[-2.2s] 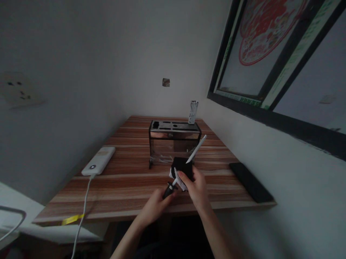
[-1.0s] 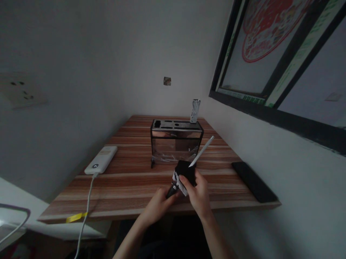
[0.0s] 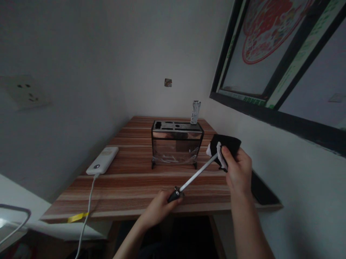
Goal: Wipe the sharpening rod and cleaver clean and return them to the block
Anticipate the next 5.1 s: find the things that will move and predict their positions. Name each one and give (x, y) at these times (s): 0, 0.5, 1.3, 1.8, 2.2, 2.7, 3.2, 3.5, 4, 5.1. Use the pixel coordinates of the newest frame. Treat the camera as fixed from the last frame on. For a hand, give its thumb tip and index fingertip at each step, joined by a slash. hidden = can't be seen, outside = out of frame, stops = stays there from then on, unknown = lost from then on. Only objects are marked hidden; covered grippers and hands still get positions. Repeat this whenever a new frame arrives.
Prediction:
sharpening rod with black handle: (197, 174) (196, 172) (188, 167) (190, 167) (191, 170) (195, 172) (194, 172) (190, 169) (190, 169) (197, 174)
black and white cloth: (223, 149) (211, 154) (179, 178) (182, 177) (194, 166) (214, 151) (215, 149) (192, 166) (181, 179) (222, 151)
right hand: (221, 148)/(220, 146) (209, 154)/(208, 153) (174, 183)/(176, 172) (178, 179)/(180, 171) (189, 167)/(192, 160) (209, 152)/(212, 146) (212, 150)/(212, 148) (189, 167)/(190, 161) (176, 184)/(179, 172) (219, 150)/(219, 147)

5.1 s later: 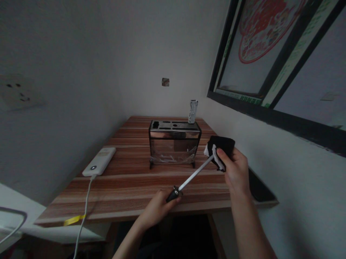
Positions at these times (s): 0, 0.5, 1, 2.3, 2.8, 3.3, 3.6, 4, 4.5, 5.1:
sharpening rod with black handle: (195, 173) (194, 174) (188, 169) (194, 173) (197, 174) (184, 162) (180, 156) (187, 166) (192, 173) (196, 173)
black and white cloth: (220, 150) (211, 155) (181, 179) (209, 157) (248, 144) (204, 173) (185, 179) (183, 179) (182, 184) (183, 185)
left hand: (179, 198)/(179, 200) (179, 199)/(179, 200) (178, 195)/(177, 199) (180, 197)/(180, 199) (179, 199)/(179, 199) (173, 191)/(173, 194) (170, 187)/(172, 189) (174, 191)/(172, 193) (176, 194)/(178, 193) (176, 199)/(180, 196)
right hand: (217, 149)/(217, 146) (209, 155)/(210, 153) (177, 181)/(180, 171) (206, 157)/(207, 152) (246, 141)/(246, 139) (210, 170)/(205, 165) (189, 181)/(187, 174) (185, 183)/(184, 175) (181, 186)/(179, 181) (180, 185)/(180, 180)

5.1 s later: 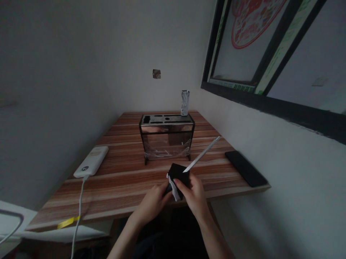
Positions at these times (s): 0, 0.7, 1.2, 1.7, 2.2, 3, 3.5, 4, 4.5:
black and white cloth: (178, 178) (179, 176) (188, 165) (210, 147) (211, 146) (179, 175) (181, 176) (192, 163) (212, 146)
left hand: (172, 192)/(176, 189) (170, 190)/(172, 193) (173, 187)/(173, 190) (174, 188)/(174, 190) (173, 188)/(173, 190) (169, 189)/(172, 183) (171, 189)/(173, 184) (172, 187)/(173, 189) (173, 188)/(173, 189)
right hand: (175, 179)/(175, 174) (175, 176)/(175, 171) (185, 165)/(185, 161) (209, 143)/(208, 141) (211, 142)/(210, 143) (174, 177)/(176, 168) (176, 176)/(179, 169) (188, 163)/(189, 158) (210, 143)/(209, 140)

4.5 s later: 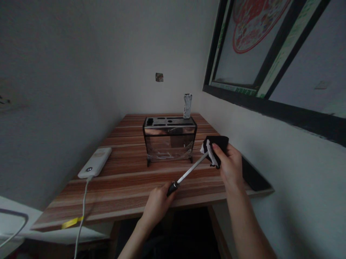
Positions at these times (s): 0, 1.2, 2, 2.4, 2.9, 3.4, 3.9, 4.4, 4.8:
black and white cloth: (215, 148) (181, 176) (187, 171) (211, 154) (224, 152) (216, 156) (182, 177) (185, 177) (203, 164)
right hand: (213, 145)/(211, 142) (175, 178)/(179, 168) (182, 171)/(184, 164) (206, 153)/(207, 149) (225, 146)/(221, 146) (214, 153)/(212, 152) (176, 179)/(179, 171) (181, 177)/(183, 169) (199, 164)/(199, 160)

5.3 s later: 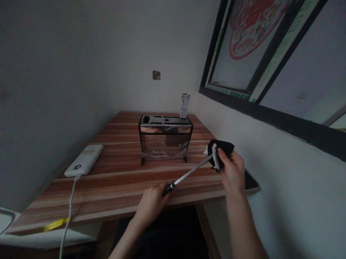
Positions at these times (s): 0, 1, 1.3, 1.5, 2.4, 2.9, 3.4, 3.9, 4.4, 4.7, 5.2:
sharpening rod with black handle: (191, 172) (183, 161) (188, 166) (188, 164) (191, 165) (189, 165) (188, 165) (191, 167) (192, 168) stops
black and white cloth: (219, 153) (174, 175) (178, 177) (178, 178) (217, 146) (202, 155) (180, 177) (182, 178) (200, 165) (217, 154) (217, 156)
left hand: (170, 191)/(170, 192) (166, 188)/(169, 188) (167, 190)/(169, 185) (169, 190)/(171, 187) (171, 189)/(171, 189) (171, 188)/(171, 189) (170, 188)/(172, 182) (170, 189)/(171, 187) (171, 190)/(171, 190) stops
right hand: (218, 149)/(217, 146) (168, 176)/(172, 167) (172, 178)/(175, 169) (173, 177)/(176, 169) (217, 143)/(215, 140) (199, 154)/(199, 152) (173, 178)/(177, 168) (177, 177)/(179, 170) (197, 163)/(197, 159) (216, 150)/(215, 147) (215, 153)/(213, 151)

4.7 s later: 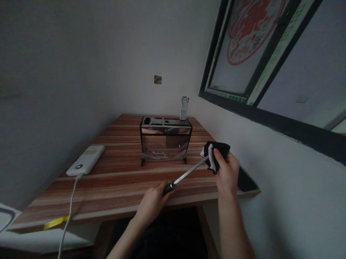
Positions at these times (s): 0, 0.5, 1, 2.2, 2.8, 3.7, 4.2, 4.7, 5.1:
black and white cloth: (215, 154) (215, 156) (180, 178) (204, 161) (220, 153) (183, 177) (180, 178) (200, 162) (218, 151)
right hand: (214, 150)/(214, 148) (213, 153)/(212, 151) (175, 179)/(179, 171) (201, 160)/(200, 156) (221, 148)/(216, 147) (177, 177)/(180, 168) (174, 178)/(178, 171) (196, 160)/(197, 156) (215, 150)/(215, 146)

